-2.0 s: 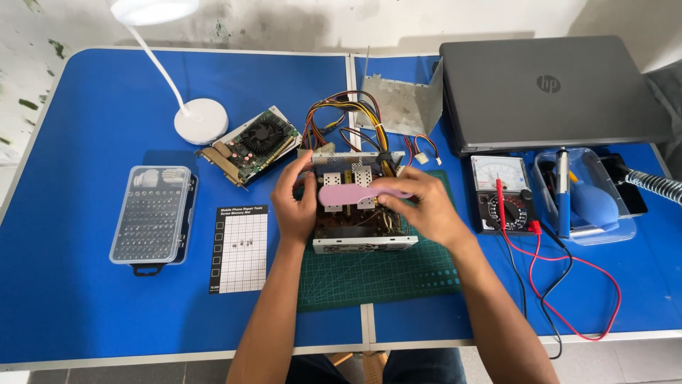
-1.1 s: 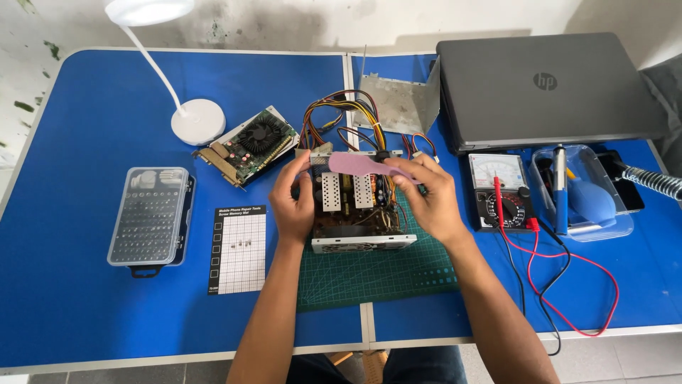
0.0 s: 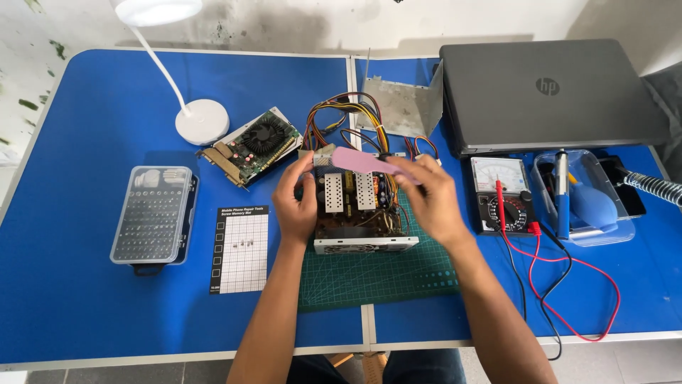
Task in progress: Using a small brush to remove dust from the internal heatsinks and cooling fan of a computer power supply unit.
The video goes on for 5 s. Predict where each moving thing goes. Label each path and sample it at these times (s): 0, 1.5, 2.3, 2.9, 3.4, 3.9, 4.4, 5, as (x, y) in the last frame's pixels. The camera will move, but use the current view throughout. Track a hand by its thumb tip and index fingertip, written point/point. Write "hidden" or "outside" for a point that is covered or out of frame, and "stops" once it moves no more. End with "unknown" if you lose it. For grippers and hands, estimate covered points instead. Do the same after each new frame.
pink cleaning brush: (373, 164) (369, 166) (369, 165) (360, 171) (355, 173) (359, 185) (368, 193) (396, 183)
right hand: (401, 175)/(389, 162) (394, 178)/(386, 160) (393, 176)/(385, 161) (380, 186)/(374, 170) (373, 187)/(370, 175) (379, 192)/(368, 180) (392, 196)/(377, 185) (413, 183)/(402, 173)

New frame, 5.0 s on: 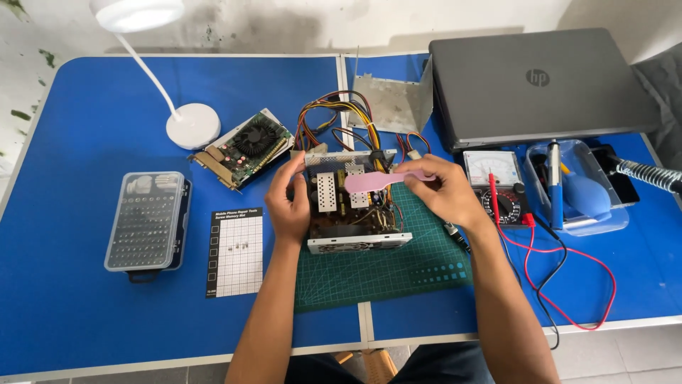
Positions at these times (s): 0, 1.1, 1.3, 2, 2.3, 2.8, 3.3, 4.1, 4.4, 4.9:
pink cleaning brush: (387, 179) (397, 207) (409, 201) (410, 208) (407, 208) (424, 216) (433, 214) (365, 226) (386, 219) (366, 222)
right hand: (404, 179)/(392, 170) (404, 186)/(411, 200) (420, 180)/(426, 193) (419, 186)/(425, 198) (415, 187)/(421, 197) (423, 189)/(431, 199) (433, 189)/(443, 198) (374, 195)/(374, 204) (389, 193)/(398, 199) (378, 194)/(380, 202)

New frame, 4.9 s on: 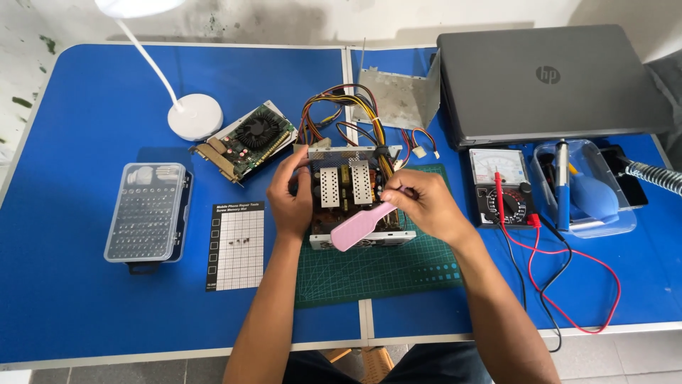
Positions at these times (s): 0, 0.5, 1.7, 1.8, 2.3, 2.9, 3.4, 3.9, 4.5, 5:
pink cleaning brush: (370, 219) (360, 224) (373, 186) (373, 178) (360, 185) (366, 188) (371, 178) (369, 181) (369, 183) (373, 186)
right hand: (382, 191)/(384, 199) (381, 197)/(374, 199) (388, 193)/(388, 176) (387, 187)/(390, 172) (377, 189)/(370, 175) (382, 192)/(375, 182) (385, 186)/(380, 174) (381, 189)/(377, 177) (381, 189)/(381, 189) (393, 176)/(410, 208)

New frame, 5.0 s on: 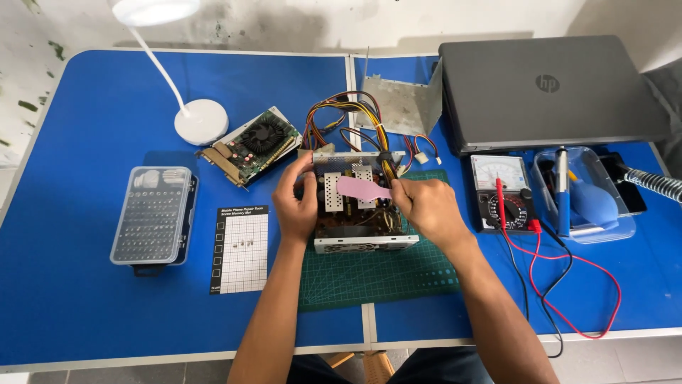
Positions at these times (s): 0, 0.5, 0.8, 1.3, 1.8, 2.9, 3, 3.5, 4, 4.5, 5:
pink cleaning brush: (376, 191) (375, 192) (375, 191) (376, 186) (379, 182) (389, 188) (388, 188) (390, 193) (391, 192) (403, 186) (399, 192)
right hand: (397, 181)/(413, 212) (396, 180)/(411, 214) (395, 179)/(410, 214) (387, 190)/(393, 199) (387, 193)/(386, 178) (382, 194)/(382, 185) (382, 194)/(384, 184) (385, 198)/(391, 189) (385, 199)/(392, 189) (397, 193)/(407, 184) (392, 199)/(401, 190)

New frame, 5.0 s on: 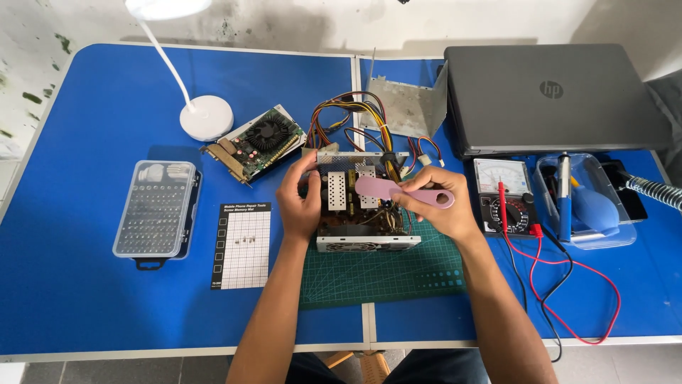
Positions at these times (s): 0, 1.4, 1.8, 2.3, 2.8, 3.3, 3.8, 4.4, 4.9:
pink cleaning brush: (403, 193) (400, 184) (388, 188) (388, 187) (391, 191) (391, 191) (395, 183) (388, 195) (389, 186)
right hand: (395, 200)/(404, 191) (405, 188)/(396, 176) (388, 196)/(382, 180) (388, 192)/(386, 182) (390, 198)/(384, 183) (395, 198)/(383, 182) (396, 191)/(387, 173) (393, 202)/(382, 185) (395, 196)/(385, 182)

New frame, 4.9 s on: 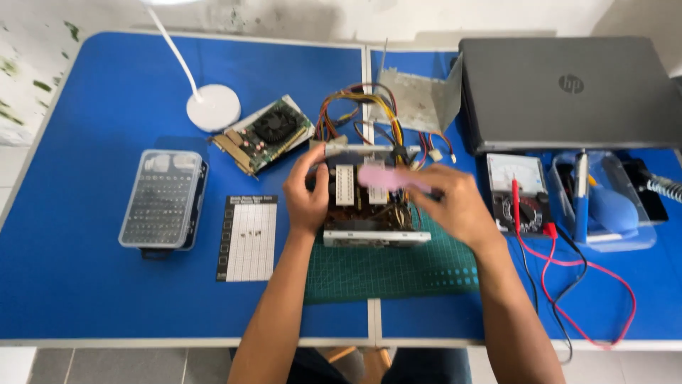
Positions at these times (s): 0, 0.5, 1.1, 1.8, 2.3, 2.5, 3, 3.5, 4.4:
right hand: (405, 191)/(395, 176) (410, 181)/(402, 167) (403, 190)/(393, 176) (409, 181)/(399, 168) (403, 185)/(394, 170) (404, 186)/(392, 171) (409, 185)/(395, 172) (415, 179)/(401, 168) (404, 192)/(391, 172)

